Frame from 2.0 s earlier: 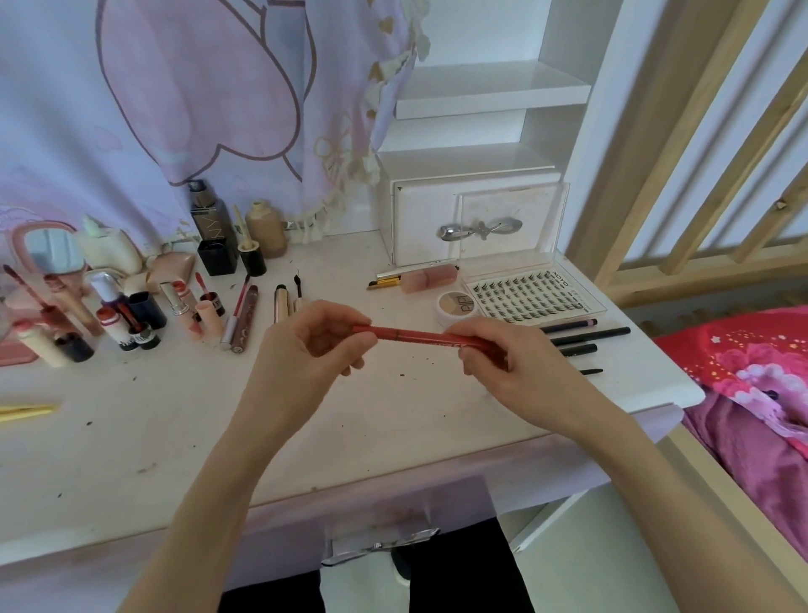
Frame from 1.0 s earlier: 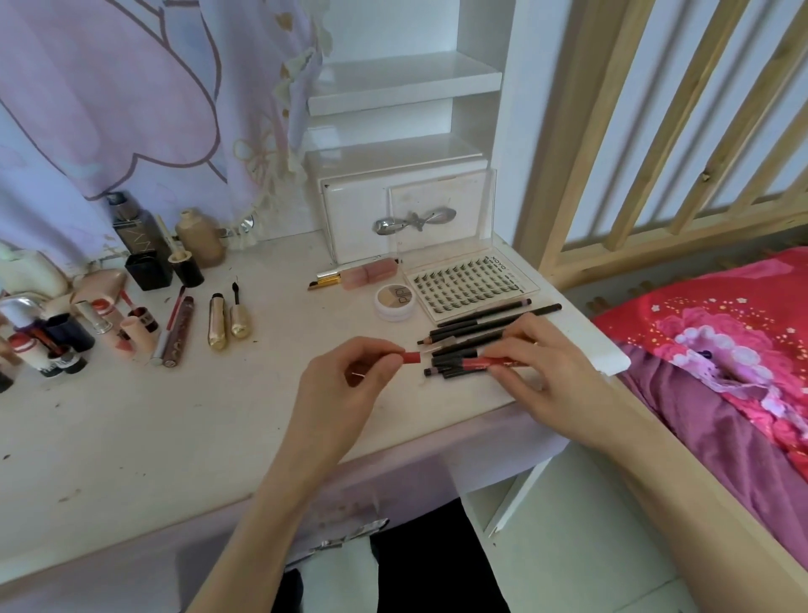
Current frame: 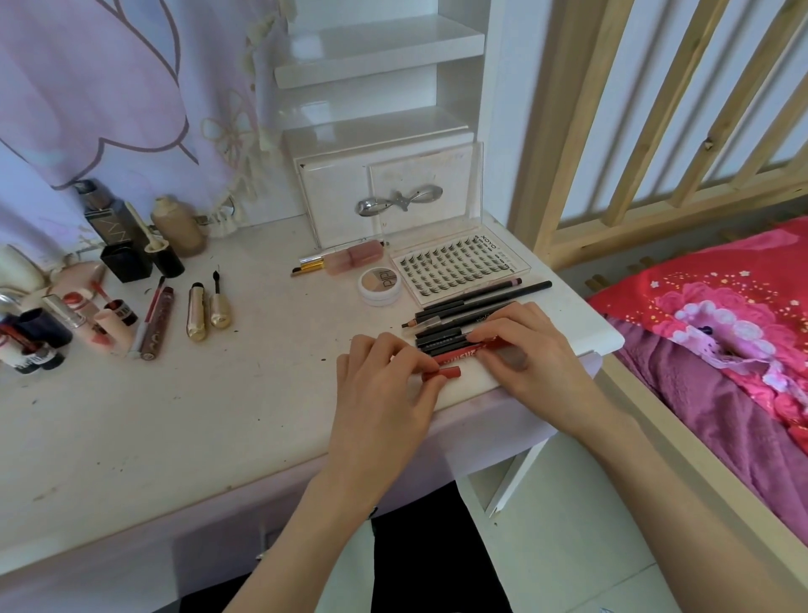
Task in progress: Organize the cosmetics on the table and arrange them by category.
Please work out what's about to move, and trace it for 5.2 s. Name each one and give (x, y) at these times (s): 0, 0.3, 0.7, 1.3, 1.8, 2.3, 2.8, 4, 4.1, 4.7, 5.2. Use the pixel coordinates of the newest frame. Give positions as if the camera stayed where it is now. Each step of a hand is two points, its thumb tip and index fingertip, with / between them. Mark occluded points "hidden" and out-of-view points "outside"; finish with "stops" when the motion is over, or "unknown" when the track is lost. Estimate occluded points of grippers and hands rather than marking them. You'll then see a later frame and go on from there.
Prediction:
red eyeliner pen: (470, 350) (470, 350) (472, 348) (470, 350) (427, 347) stops
pink lip gloss bottle: (365, 253) (365, 253) (365, 253) (365, 253) (365, 253) (332, 243) (292, 230) (209, 330) (200, 336) (198, 341) (194, 335)
pink lip gloss applicator cap: (337, 262) (337, 262) (337, 262) (337, 262) (337, 262) (336, 262) (261, 227) (170, 341) (162, 347) (161, 351) (150, 348)
left hand: (444, 377)/(432, 371) (448, 367)/(436, 360) (443, 371)/(436, 358) (444, 376)/(425, 332) (319, 334)/(313, 287) (313, 336)/(308, 294) (226, 282)/(221, 240) (186, 367)/(177, 326) (170, 351)/(162, 330) (144, 335)/(161, 342) (119, 320)/(144, 355)
right hand: (478, 352)/(470, 338) (481, 350)/(480, 343) (482, 350)/(478, 336) (477, 352)/(470, 322) (374, 282)/(358, 255) (346, 248)/(349, 243) (265, 230)/(267, 234) (211, 292)/(175, 339) (209, 297)/(179, 342) (199, 307)/(207, 348) (197, 308)/(198, 337)

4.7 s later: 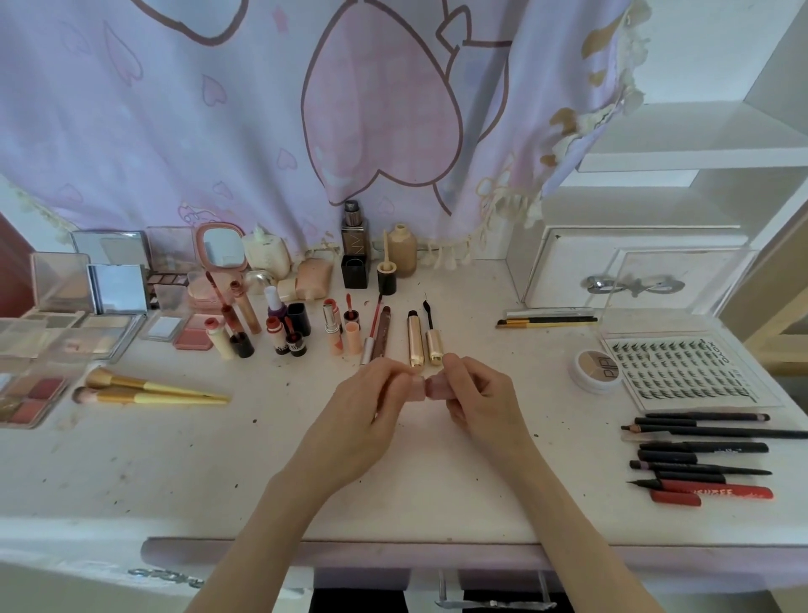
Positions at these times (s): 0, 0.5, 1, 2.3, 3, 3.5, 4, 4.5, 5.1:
pink lip gloss bottle: (439, 387) (439, 382) (436, 382) (442, 357) (287, 373) (239, 363) stops
pink lip gloss applicator cap: (412, 388) (405, 384) (396, 386) (346, 379) (232, 378) (212, 370) stops
left hand: (412, 376)/(423, 385) (405, 361)/(405, 391) (412, 388)/(406, 377) (357, 374)/(357, 374) (231, 369)/(229, 361) (208, 361)/(209, 353) (199, 366)/(200, 346) (348, 399)/(347, 362) (513, 404)/(520, 364)
right hand: (444, 354)/(438, 391) (444, 355)/(434, 379) (442, 361)/(427, 375) (449, 351)/(429, 349) (278, 377)/(277, 372) (232, 364)/(238, 360) (233, 366)/(239, 350) (367, 347)/(364, 326) (546, 323)/(535, 313)

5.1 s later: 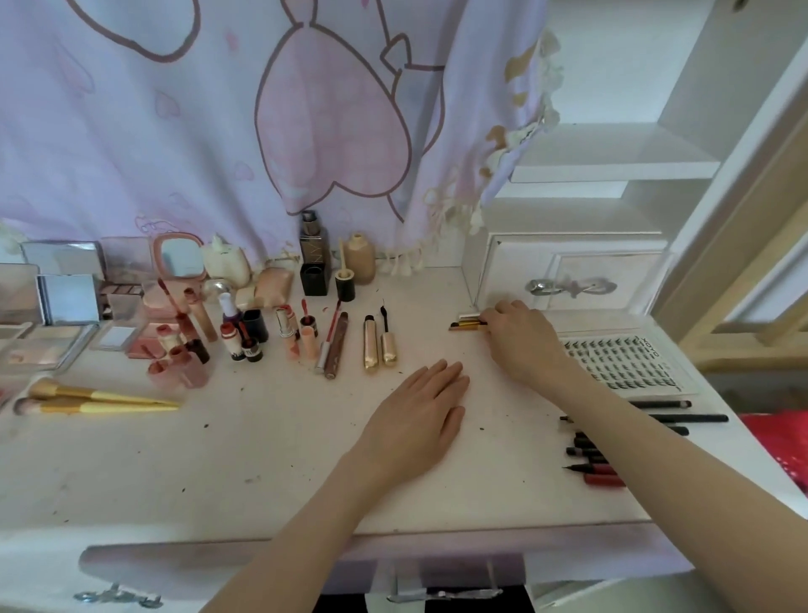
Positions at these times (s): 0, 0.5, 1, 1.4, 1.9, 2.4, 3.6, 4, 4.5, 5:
pair of thin makeup brushes, black and yellow: (480, 326) (469, 334) (446, 335) (416, 310) (203, 424) (111, 430) (102, 416) stops
silver mascara wand cap: (470, 316) (470, 316) (470, 316) (470, 316) (470, 316) (470, 316) (470, 316) (470, 316) (465, 319) (451, 297)
left hand: (460, 399)/(468, 362) (461, 398)/(470, 362) (458, 397)/(468, 363) (401, 355)/(406, 345) (152, 420)/(156, 411) (37, 432)/(24, 422) (162, 443)/(164, 410) (419, 413)/(429, 383) (461, 392)/(477, 361) (454, 385)/(469, 373)
right hand: (494, 324)/(486, 315) (478, 324)/(465, 315) (449, 328)/(446, 325) (408, 309)/(404, 307) (218, 424)/(207, 417) (169, 431)/(154, 434) (244, 449)/(238, 426) (465, 337)/(458, 315) (490, 321)/(482, 310) (458, 300)/(456, 293)

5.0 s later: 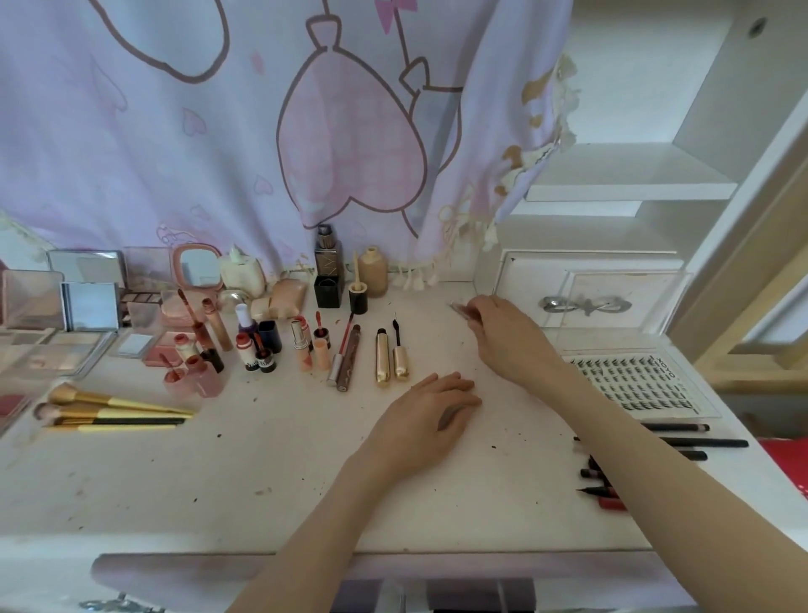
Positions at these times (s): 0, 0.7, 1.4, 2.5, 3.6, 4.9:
slim silver mascara tube: hidden (419, 388) (426, 409) (399, 390) (424, 366) (426, 357)
silver mascara wand cap: (463, 312) (386, 376) (370, 409) (385, 326) (451, 344) (464, 354)
left hand: (466, 402)/(482, 390) (385, 372)/(386, 383) (379, 412)/(374, 401) (392, 373)/(395, 361) (408, 364)/(425, 369) (429, 339)/(425, 357)
right hand: (471, 316)/(469, 309) (405, 390)/(401, 417) (401, 415)/(398, 420) (393, 401)/(383, 395) (451, 313)/(447, 334) (461, 369)/(462, 360)

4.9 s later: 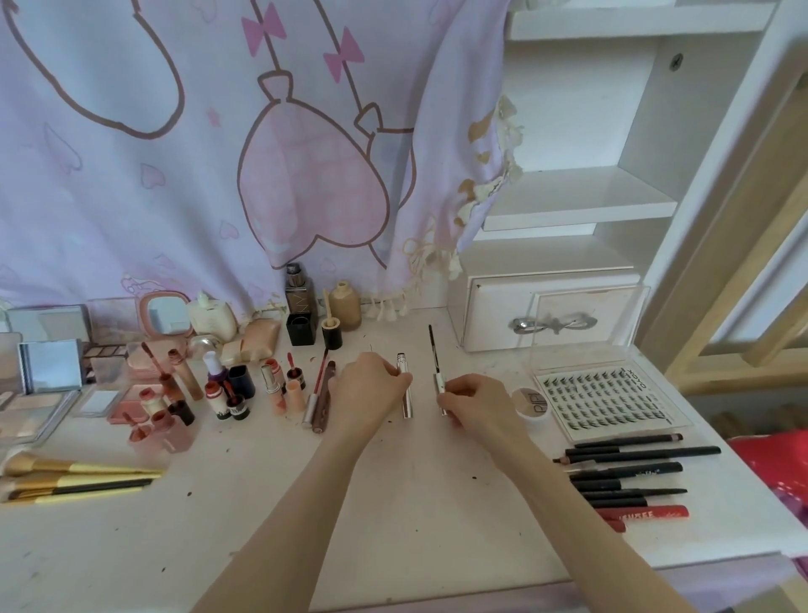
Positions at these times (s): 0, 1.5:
silver mascara wand cap: (439, 383) (415, 385)
left hand: (404, 371)/(401, 390) (396, 432)/(409, 414)
right hand: (437, 398)/(438, 389) (419, 388)/(423, 377)

